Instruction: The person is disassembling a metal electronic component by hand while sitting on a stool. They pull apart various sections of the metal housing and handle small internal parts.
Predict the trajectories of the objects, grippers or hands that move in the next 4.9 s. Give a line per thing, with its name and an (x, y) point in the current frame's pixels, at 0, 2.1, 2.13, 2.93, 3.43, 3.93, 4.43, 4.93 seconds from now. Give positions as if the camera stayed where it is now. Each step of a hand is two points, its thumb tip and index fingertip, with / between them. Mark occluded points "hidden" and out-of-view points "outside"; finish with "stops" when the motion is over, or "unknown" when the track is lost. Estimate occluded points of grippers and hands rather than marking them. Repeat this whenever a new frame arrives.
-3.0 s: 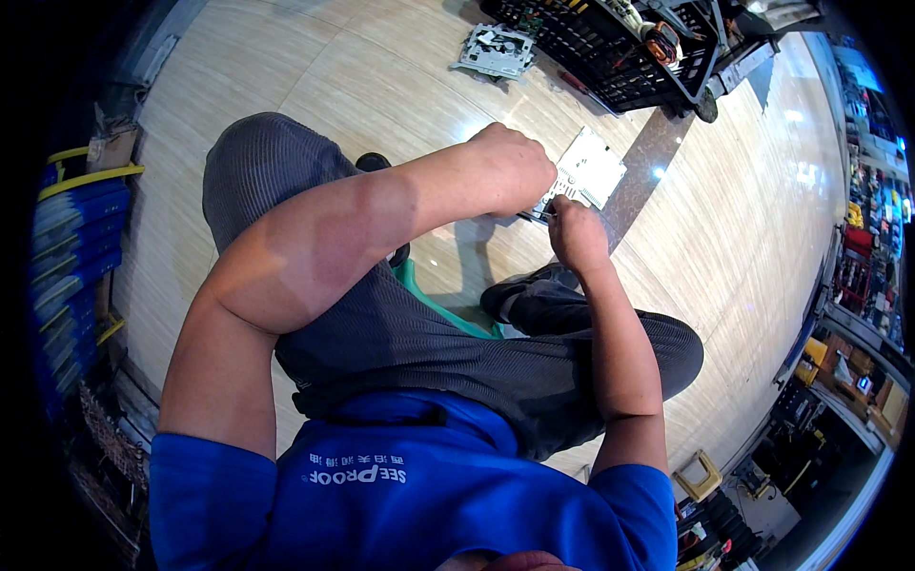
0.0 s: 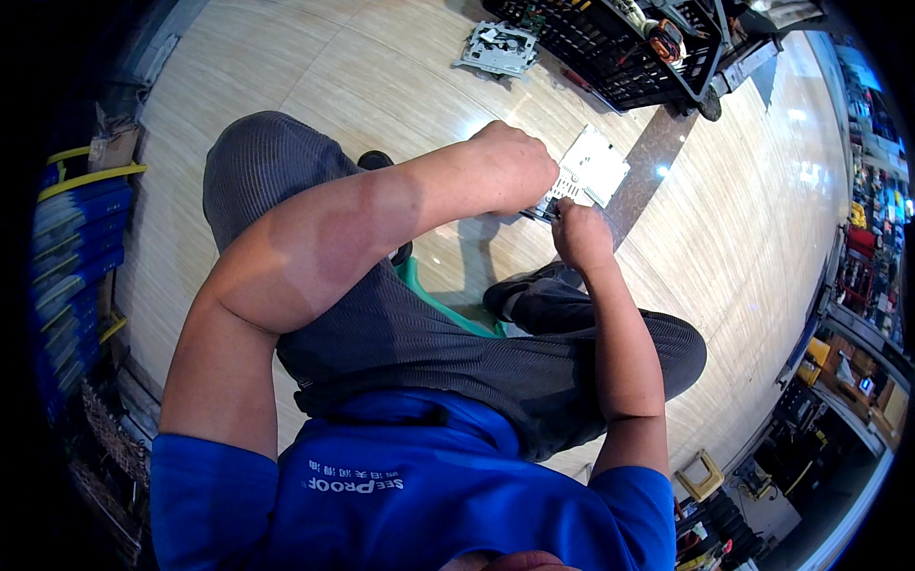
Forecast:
right hand: (563, 216)/(562, 217) (556, 218)/(559, 220) (555, 218)/(559, 219) (559, 209)/(558, 208) (560, 212)/(559, 212) (558, 212)/(561, 213) (561, 213)/(566, 212) (574, 212)/(577, 205)

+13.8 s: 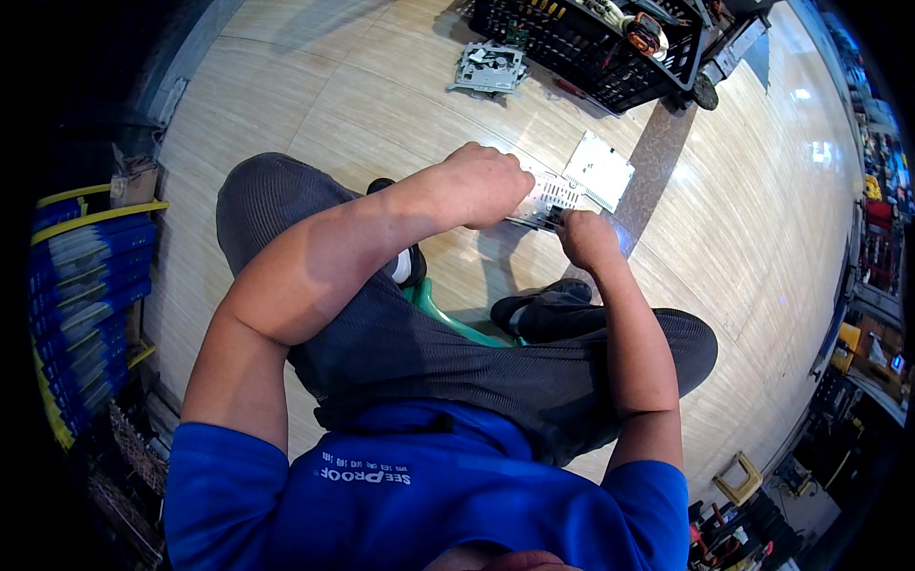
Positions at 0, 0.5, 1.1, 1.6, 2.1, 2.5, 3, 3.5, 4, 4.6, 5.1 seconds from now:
thin black hex key: (556, 224) (564, 217) (602, 205) (588, 198) (591, 170) (587, 172) (626, 159) (634, 155) (608, 166) (611, 173) (600, 176)
left hand: (510, 215)/(509, 189) (511, 213)/(509, 189) (512, 216)/(510, 193) (500, 227)/(503, 204) (500, 236)/(509, 211) (501, 238)/(507, 215) (530, 213)/(530, 195) (594, 187)/(587, 176) (573, 177)/(571, 183) (583, 168)/(578, 183) (576, 166)/(571, 185)
right hand: (563, 227)/(569, 231) (570, 222)/(577, 219) (605, 209)/(609, 211) (592, 201)/(593, 203) (591, 169)/(593, 170) (593, 171)/(594, 173) (614, 166)/(617, 170) (607, 172)/(607, 177) (577, 176)/(577, 177) (586, 181)/(589, 180) (582, 181)/(586, 179)

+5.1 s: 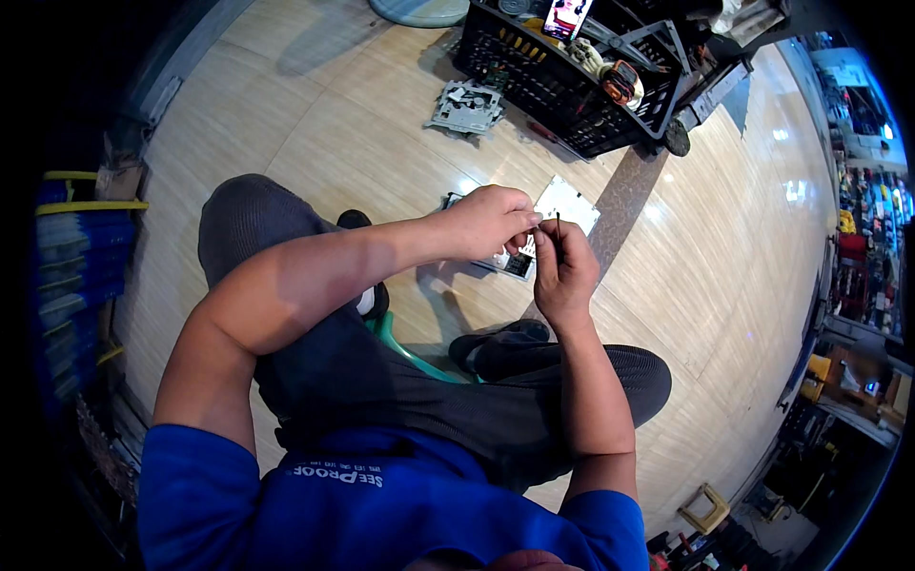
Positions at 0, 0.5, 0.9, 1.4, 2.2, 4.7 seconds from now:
thin black hex key: (558, 227) (561, 227) (551, 229) (515, 246) (495, 249) (492, 254)
left hand: (535, 216)/(529, 234) (535, 215)/(526, 234) (533, 218)/(527, 232) (534, 188)/(533, 185) (533, 196)/(532, 191) (532, 209)/(529, 202)
right hand: (539, 231)/(543, 229) (539, 234)/(542, 232) (539, 235)/(543, 230) (511, 252)/(517, 251) (496, 258)/(498, 256) (492, 261)/(497, 258)

